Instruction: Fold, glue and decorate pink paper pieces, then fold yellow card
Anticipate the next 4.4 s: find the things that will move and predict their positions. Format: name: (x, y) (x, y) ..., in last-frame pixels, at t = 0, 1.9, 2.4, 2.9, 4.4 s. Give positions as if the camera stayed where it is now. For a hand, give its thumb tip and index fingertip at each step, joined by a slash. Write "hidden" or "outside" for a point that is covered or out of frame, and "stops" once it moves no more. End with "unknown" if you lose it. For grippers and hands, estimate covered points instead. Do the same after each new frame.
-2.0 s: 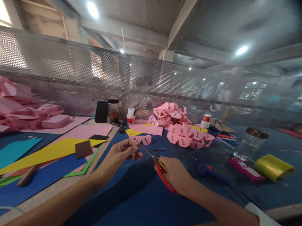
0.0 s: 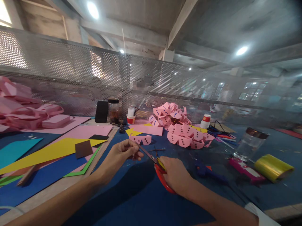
red and yellow scissors: (158, 165) (173, 146) (170, 147) (172, 149) (172, 149)
blue glue gun: (206, 172) (206, 172) (206, 172) (206, 172) (180, 149)
right hand: (161, 169)/(162, 170) (176, 149)/(179, 147) (174, 152)/(176, 148) (184, 145)/(185, 146) (176, 158)/(175, 156)

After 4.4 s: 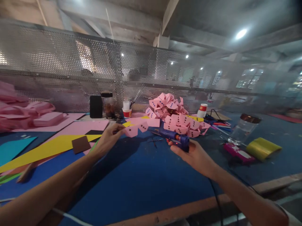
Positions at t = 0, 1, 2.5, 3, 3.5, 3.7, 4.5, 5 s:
blue glue gun: (176, 138) (146, 148) (145, 149) (145, 149) (146, 146) (147, 145) (152, 141) (150, 144)
notched pink paper piece with dark dots: (136, 129) (134, 135) (135, 136) (135, 135) (134, 135) (134, 134) (117, 123) (120, 125)
left hand: (127, 129)/(127, 129) (122, 135)/(123, 137) (122, 137)/(123, 137) (123, 137)/(125, 138) (122, 136)/(123, 137) (122, 136)/(123, 136) (107, 128)/(105, 129) (110, 130)/(109, 131)
right hand: (172, 147)/(171, 145) (147, 155)/(147, 153) (149, 156)/(151, 154) (150, 156)/(152, 155) (144, 152)/(147, 153) (144, 151)/(146, 153) (150, 148)/(153, 151) (150, 151)/(150, 151)

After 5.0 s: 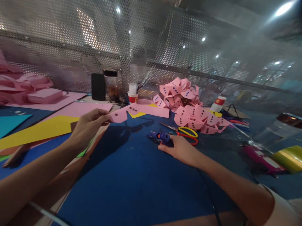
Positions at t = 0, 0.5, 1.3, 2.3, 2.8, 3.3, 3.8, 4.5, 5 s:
blue glue gun: (160, 137) (161, 136) (160, 136) (151, 150) (150, 150) (154, 146) (154, 146) (157, 142) (155, 141)
notched pink paper piece with dark dots: (125, 111) (126, 112) (141, 126) (129, 115) (129, 116) (130, 117) (131, 117) (133, 119) (143, 127)
left hand: (114, 116)/(112, 117) (115, 117)/(113, 118) (128, 127)/(129, 128) (118, 119)/(117, 119) (118, 119)/(118, 120) (118, 121)/(119, 120) (120, 121)/(119, 121) (121, 121)/(121, 122) (130, 128)/(130, 128)
right hand: (159, 146)/(159, 145) (160, 144)/(160, 144) (156, 146)/(158, 148) (151, 162)/(160, 162) (151, 161)/(162, 162) (151, 157)/(157, 159) (153, 156)/(159, 158) (154, 152)/(162, 156) (153, 150)/(164, 152)

